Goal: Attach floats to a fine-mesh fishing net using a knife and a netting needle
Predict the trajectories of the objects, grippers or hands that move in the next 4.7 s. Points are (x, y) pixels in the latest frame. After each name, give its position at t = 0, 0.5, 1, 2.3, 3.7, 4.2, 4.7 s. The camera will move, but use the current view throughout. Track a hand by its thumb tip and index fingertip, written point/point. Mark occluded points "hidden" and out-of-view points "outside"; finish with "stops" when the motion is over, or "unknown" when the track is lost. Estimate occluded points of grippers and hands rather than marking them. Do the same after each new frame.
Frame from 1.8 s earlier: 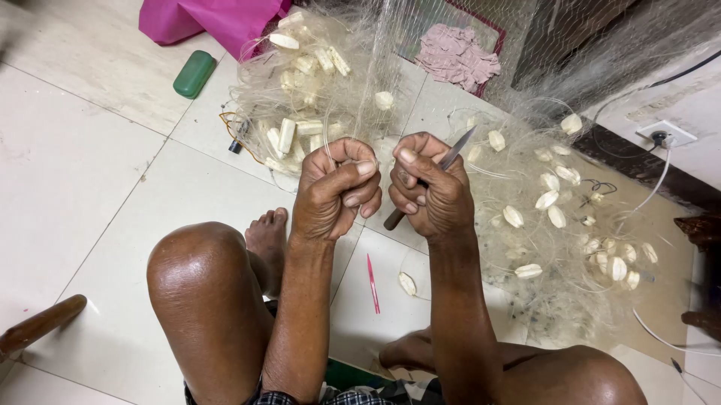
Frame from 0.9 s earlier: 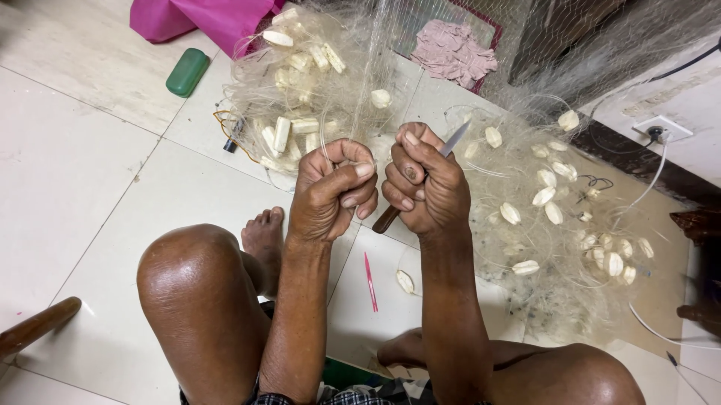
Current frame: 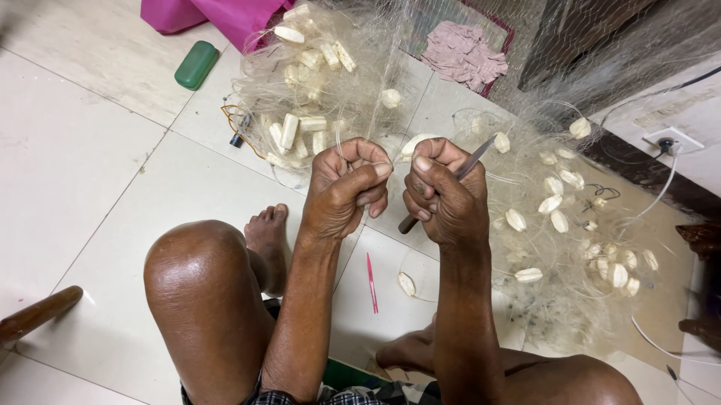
knife with dark handle: (447, 183) (446, 186) (443, 189) (446, 187) (420, 194) (416, 206) (414, 205)
left hand: (383, 169)/(382, 166) (383, 170)/(381, 167) (380, 168)/(379, 165) (378, 163)/(388, 163) (368, 157)/(375, 159) (362, 156)/(369, 158) (360, 154)/(367, 157)
right hand: (423, 160)/(419, 159) (421, 168)/(418, 166) (418, 172)/(416, 168) (418, 175)/(417, 169) (378, 196)/(382, 186) (391, 178)/(387, 176) (392, 172)/(390, 169)

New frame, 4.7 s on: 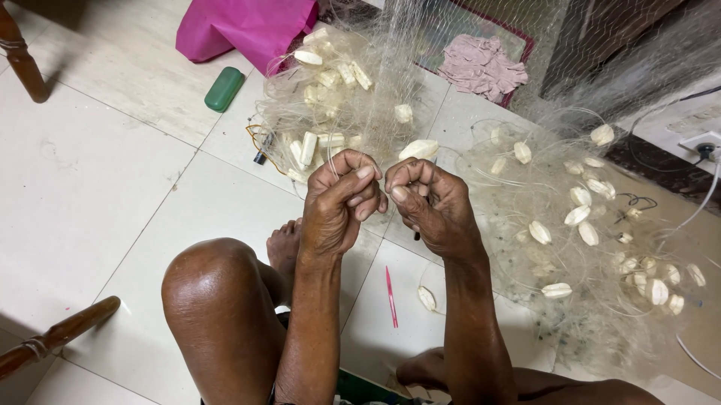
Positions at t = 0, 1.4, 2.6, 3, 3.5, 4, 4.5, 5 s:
knife with dark handle: (420, 219) (423, 195) (422, 191) (426, 199) (424, 185) stops
fine-mesh fishing net: (383, 110) (379, 113) (380, 115) (380, 114) (375, 113) (372, 115) (372, 115) (366, 116)
left hand: (366, 171)/(373, 173) (359, 176)/(361, 168) (379, 194)/(372, 183) (369, 186)/(364, 183) (367, 192)/(361, 190) (368, 191)/(363, 189) (371, 195)/(366, 190) (372, 197)/(367, 192)
right hand: (397, 188)/(395, 184) (393, 175)/(404, 166) (390, 175)/(405, 169) (395, 177)/(399, 167) (389, 174)/(370, 160) (387, 169)/(380, 166) (387, 172)/(379, 169) (390, 178)/(384, 175)

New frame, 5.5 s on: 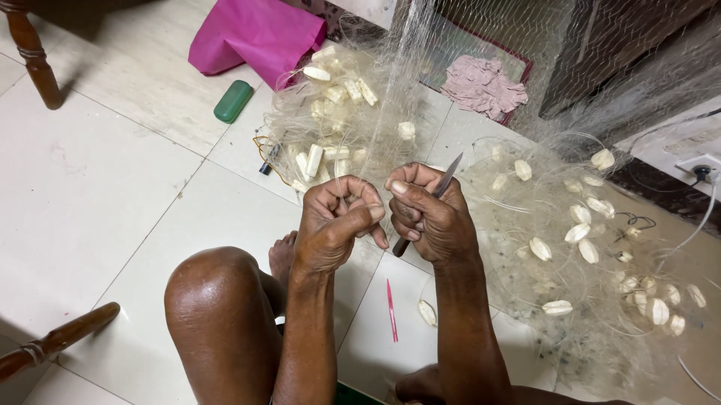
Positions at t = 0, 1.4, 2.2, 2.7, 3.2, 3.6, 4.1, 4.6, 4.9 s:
knife with dark handle: (429, 204) (445, 204) (426, 197) (435, 208) (444, 225) (447, 230) (455, 230) (437, 213) (430, 211)
left hand: (380, 209)/(375, 204) (378, 214)/(373, 211) (381, 217)/(376, 213) (381, 218)/(375, 216) (380, 218)/(375, 214) (381, 219)/(376, 215) (381, 220)/(378, 215) (387, 224)/(385, 217) (389, 226)/(387, 219)
right hand: (399, 185)/(393, 183) (398, 163)/(426, 165) (396, 149)/(413, 157) (407, 159)/(420, 167) (414, 182)/(425, 188) (416, 189)/(428, 195) (426, 183)/(433, 191) (406, 173)/(419, 167) (393, 164)/(413, 165)

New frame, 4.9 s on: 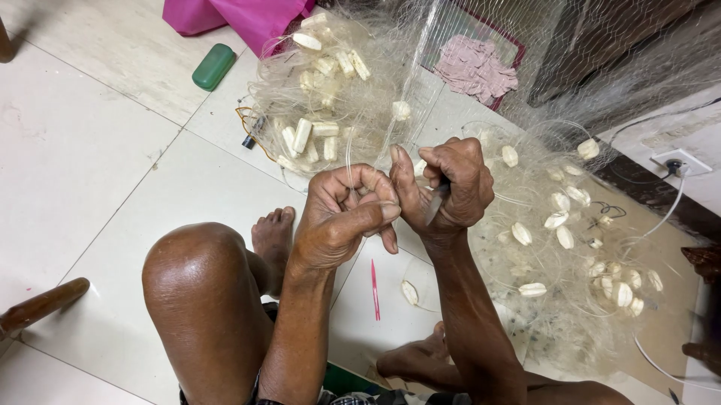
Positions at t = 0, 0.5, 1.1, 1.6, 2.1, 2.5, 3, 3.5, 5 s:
knife with dark handle: (438, 197) (442, 206) (443, 217) (451, 217) (451, 209) (434, 204) (433, 183) (445, 199) (444, 209)
left hand: (393, 211)/(391, 204) (387, 205)/(386, 197) (384, 199)/(380, 192) (387, 199)/(383, 191) (386, 200)/(384, 195) (386, 201)/(383, 197) (393, 209)/(388, 203) (387, 204)/(385, 197) (386, 202)/(385, 195)
right hand: (401, 145)/(423, 147) (408, 157)/(418, 160) (412, 177)/(418, 178) (420, 178)/(426, 183) (420, 174)/(426, 179) (417, 169)/(380, 167) (420, 143)/(395, 142) (431, 169)/(421, 170) (419, 194)/(419, 187)

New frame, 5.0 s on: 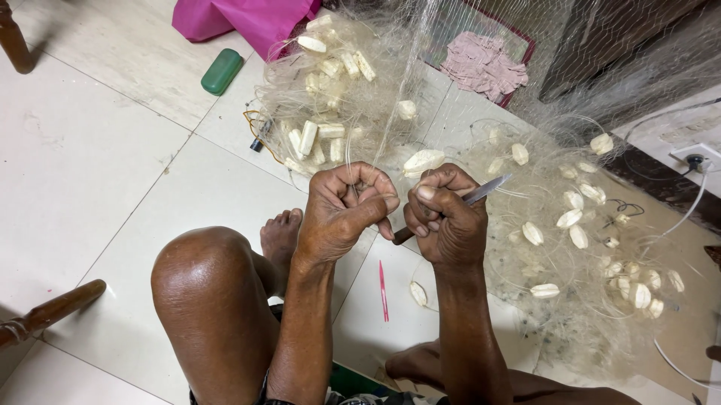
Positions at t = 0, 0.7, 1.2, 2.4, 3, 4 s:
knife with dark handle: (451, 208) (489, 210) (512, 204) (388, 273) (345, 318) (346, 332)
left hand: (392, 201)/(390, 195) (397, 203)/(395, 196) (398, 201)/(394, 196) (391, 192)/(388, 185) (362, 166)/(385, 169) (343, 159)/(369, 158)
right hand: (425, 194)/(425, 187) (435, 197)/(436, 191) (438, 192)/(442, 186) (381, 251)/(374, 255) (342, 297)/(343, 302) (355, 292)/(360, 291)

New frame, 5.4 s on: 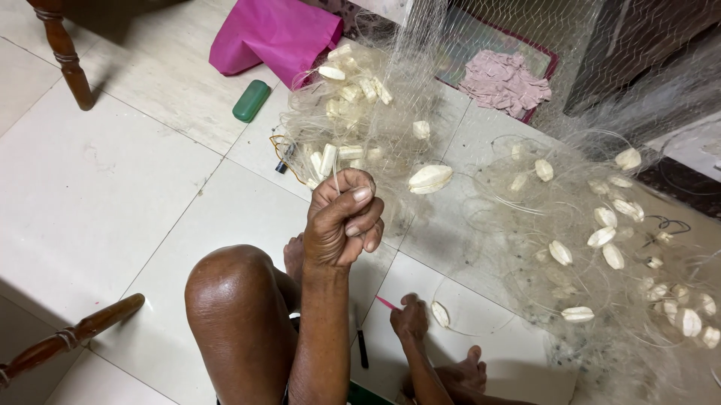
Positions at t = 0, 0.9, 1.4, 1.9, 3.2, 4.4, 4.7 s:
pink netting needle: (397, 309) (388, 275) (465, 198) (476, 194) (549, 229) (455, 190) (486, 210)
fine-mesh fishing net: (394, 126) (394, 127) (403, 130) (416, 133) (411, 131) (414, 127) (414, 125)
white oval float: (430, 179) (424, 169) (430, 174) (436, 182) (429, 179) (456, 164) (446, 170)
left hand: (362, 191)/(366, 191) (376, 191)/(377, 186) (396, 202)/(403, 192) (408, 218)/(415, 206) (408, 201)/(412, 192) (403, 199)/(413, 196) (399, 197)/(408, 193)
right hand: (398, 312)/(403, 302) (402, 258)/(407, 254) (470, 209)/(466, 193) (503, 208)/(480, 190) (553, 234)/(551, 225) (412, 195)/(406, 177) (439, 203)/(435, 202)

